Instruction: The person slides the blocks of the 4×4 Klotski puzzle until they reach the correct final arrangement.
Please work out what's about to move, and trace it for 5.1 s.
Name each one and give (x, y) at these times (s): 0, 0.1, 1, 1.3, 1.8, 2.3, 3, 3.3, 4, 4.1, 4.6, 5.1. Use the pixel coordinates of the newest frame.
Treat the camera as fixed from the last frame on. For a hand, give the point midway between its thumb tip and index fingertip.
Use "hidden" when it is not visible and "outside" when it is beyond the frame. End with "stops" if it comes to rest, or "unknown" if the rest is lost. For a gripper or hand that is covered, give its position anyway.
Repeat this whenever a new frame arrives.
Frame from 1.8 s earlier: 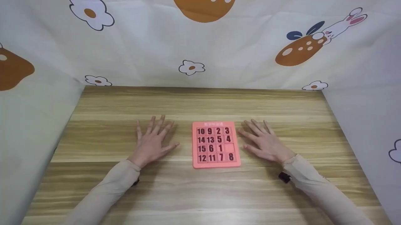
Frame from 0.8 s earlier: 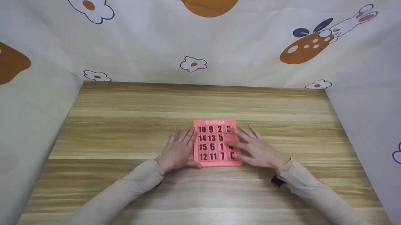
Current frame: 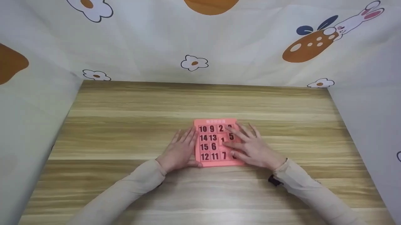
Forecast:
pink number 1 tile: (222, 141) (222, 137) (222, 138) (221, 136) (208, 129) stops
pink number 2 tile: (221, 128) (221, 128) (221, 128) (221, 128) (221, 128) (221, 128) (222, 138) stops
pink number 9 tile: (212, 129) (212, 129) (212, 129) (212, 129) (212, 129) (212, 129) (212, 129) (214, 129) (221, 128) stops
pink number 13 tile: (213, 137) (213, 137) (213, 147) stops
pink number 14 tile: (204, 137) (204, 137) (204, 137) (204, 137) (204, 137) (204, 137) (204, 137) (204, 137) (204, 137) (203, 138) (213, 138) (213, 138)
right hand: (224, 150) (222, 146) (215, 152) (219, 146) (219, 136) (216, 138) (217, 140) (211, 136) (207, 140) (206, 144) (201, 136) (204, 141)

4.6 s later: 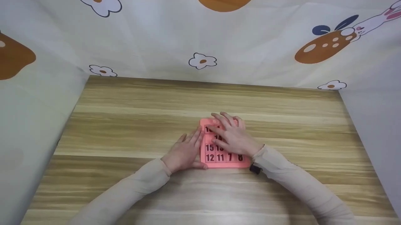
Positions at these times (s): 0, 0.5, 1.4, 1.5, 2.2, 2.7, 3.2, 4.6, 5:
pink number 1 tile: (221, 135) (221, 135) (218, 129) (216, 129) (209, 129) stops
pink number 2 tile: (228, 138) (228, 138) (228, 138) (228, 138) (228, 138) (228, 135) (227, 129) (227, 129) (219, 129)
pink number 9 tile: (227, 129) (227, 129) (227, 129) (227, 129) (221, 129) (218, 129) (218, 129) (219, 138) (219, 138)
pink number 10 tile: (209, 129) (209, 130) (209, 138) stops
pink number 14 tile: (218, 138) (218, 138) (218, 138) (218, 138) (218, 138) (218, 138) (223, 138) (228, 138) (228, 138)
right hand: (207, 136) (210, 141) (217, 136) (216, 137) (223, 136) (230, 143) (224, 145) (222, 141) (219, 139)

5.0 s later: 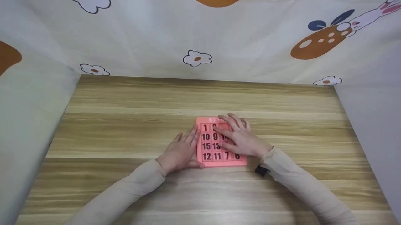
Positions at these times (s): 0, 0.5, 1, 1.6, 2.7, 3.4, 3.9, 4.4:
pink number 5 tile: (234, 136) (234, 136) (234, 136) (234, 132) (231, 126) stops
pink number 6 tile: (226, 146) (226, 146) (226, 146) (226, 146) (236, 146) stops
pink number 14 tile: (225, 137) (225, 137) (225, 137) (225, 137) (225, 137) (225, 146) stops
right hand: (215, 137) (233, 136) (230, 138) (236, 142) (233, 153) (227, 155) (233, 141) (217, 143)

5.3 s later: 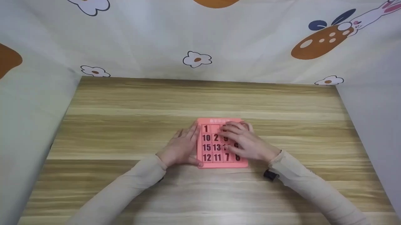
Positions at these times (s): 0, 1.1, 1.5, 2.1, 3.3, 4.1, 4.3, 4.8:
pink number 2 tile: (216, 137) (216, 137) (216, 137) (216, 137) (215, 128) stops
pink number 4 tile: hidden (235, 137) (234, 128) stops
pink number 5 tile: (231, 128) (231, 128) (231, 128) (224, 129) (226, 137) (226, 137) (226, 137) (216, 137)
pink number 9 tile: (226, 137) (226, 137) (226, 137) (235, 137) stops
right hand: (220, 141) (234, 143) (228, 143) (223, 140) (218, 137) (235, 131) (237, 134) (221, 148)

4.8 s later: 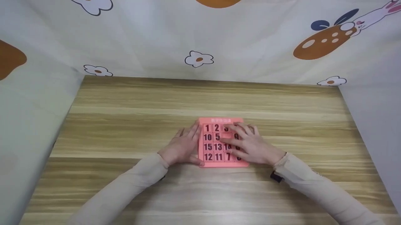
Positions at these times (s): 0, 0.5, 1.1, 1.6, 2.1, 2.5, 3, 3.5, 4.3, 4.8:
pink number 5 tile: (217, 137) (217, 137) (217, 137) (217, 137) (217, 137) (217, 137) (217, 137) (208, 137) stops
pink number 10 tile: (207, 137) (207, 137) (207, 137) (207, 137) (207, 137) (208, 138) (208, 147) stops
pink number 13 tile: (218, 147) (218, 147) (227, 147) hidden hidden hidden (228, 147) stops
pink number 14 tile: (228, 147) (228, 143) (227, 137) stops
pink number 15 tile: (208, 147) (208, 147) (208, 147) (217, 147) stops
right hand: (222, 147) (229, 150) (220, 150) (211, 150) (210, 159) (209, 151) (215, 147) (215, 142) (233, 140) (234, 142)

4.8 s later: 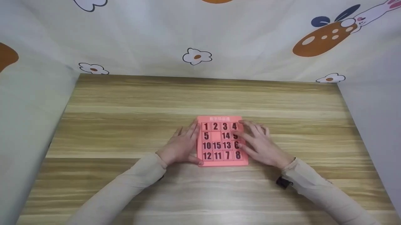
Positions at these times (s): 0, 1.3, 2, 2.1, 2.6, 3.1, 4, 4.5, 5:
right hand: (233, 140) (234, 144) (233, 139) (230, 137) (219, 130) (214, 130) (232, 133) (231, 140) (231, 142)

